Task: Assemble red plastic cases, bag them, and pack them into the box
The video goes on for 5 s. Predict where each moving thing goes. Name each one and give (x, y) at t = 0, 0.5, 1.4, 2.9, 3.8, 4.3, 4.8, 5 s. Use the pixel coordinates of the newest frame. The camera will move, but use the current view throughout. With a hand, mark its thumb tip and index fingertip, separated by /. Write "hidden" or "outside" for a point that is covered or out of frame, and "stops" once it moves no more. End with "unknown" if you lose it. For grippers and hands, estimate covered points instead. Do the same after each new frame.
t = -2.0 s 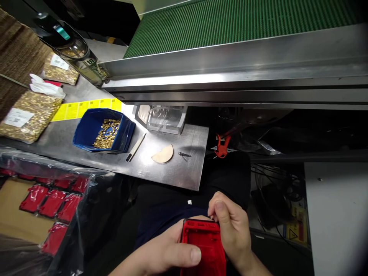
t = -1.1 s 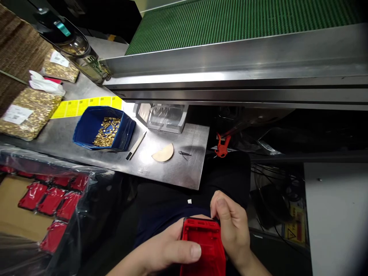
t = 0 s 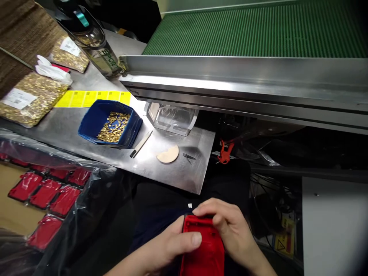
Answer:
red plastic case with black rim: (202, 245) (173, 256) (179, 252) (187, 266) (182, 259) (166, 218) (164, 201) (162, 208)
small metal nail clipper: (189, 158) (188, 156) (185, 229) (187, 229) (202, 185) (191, 160) stops
left hand: (202, 236)/(218, 231) (156, 235)/(192, 215) (184, 268)/(195, 224) (192, 266)/(210, 249) (176, 254)/(203, 229) (166, 211)/(170, 190) (173, 221)/(163, 177) (179, 230)/(159, 180)
right hand: (213, 217)/(200, 219) (188, 161)/(190, 157) (188, 241)/(185, 233) (200, 242)/(189, 229) (198, 187)/(200, 186) (190, 173)/(191, 168) (187, 216)/(167, 211) (190, 212)/(173, 208)

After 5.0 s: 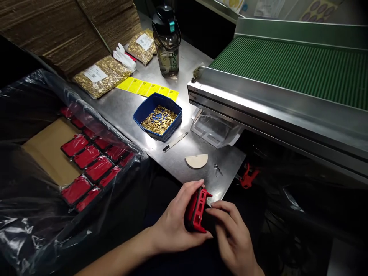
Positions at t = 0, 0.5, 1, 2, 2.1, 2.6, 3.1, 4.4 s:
red plastic case with black rim: (197, 209) (194, 206) (209, 213) (207, 223) (205, 223) (203, 223) (204, 220) (209, 210)
left hand: (212, 238)/(203, 183) (198, 190)/(197, 183) (195, 185)/(208, 185) (209, 205)/(211, 202) (203, 193)/(211, 204) (205, 196)/(212, 203) (204, 200)/(210, 201) (203, 197)/(210, 187)
right hand: (220, 223)/(206, 214) (203, 231)/(197, 226) (219, 234)/(209, 236) (209, 224)/(201, 223) (208, 223)/(200, 224) (206, 219)/(201, 229) (204, 223)/(199, 214) (223, 200)/(213, 198)

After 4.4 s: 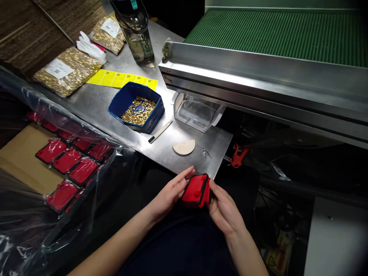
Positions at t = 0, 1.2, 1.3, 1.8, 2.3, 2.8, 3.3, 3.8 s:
red plastic case with black rim: (196, 191) (161, 208) (161, 211) (161, 215) (170, 219) (170, 222) (169, 223) (168, 219)
half-round wooden scraper: (184, 147) (184, 147) (181, 150) (184, 208) (179, 226) (177, 227) (176, 231) (181, 225)
left hand: (188, 179)/(196, 170) (157, 180)/(172, 183) (155, 184)/(171, 184) (155, 186)/(172, 186) (168, 187)/(180, 189) stops
right hand: (209, 180)/(201, 180) (188, 169)/(186, 165) (184, 161)/(181, 148) (185, 211)/(185, 210) (185, 223)/(187, 226) (184, 225)/(186, 227) (177, 227)/(183, 226) (181, 224)/(187, 224)

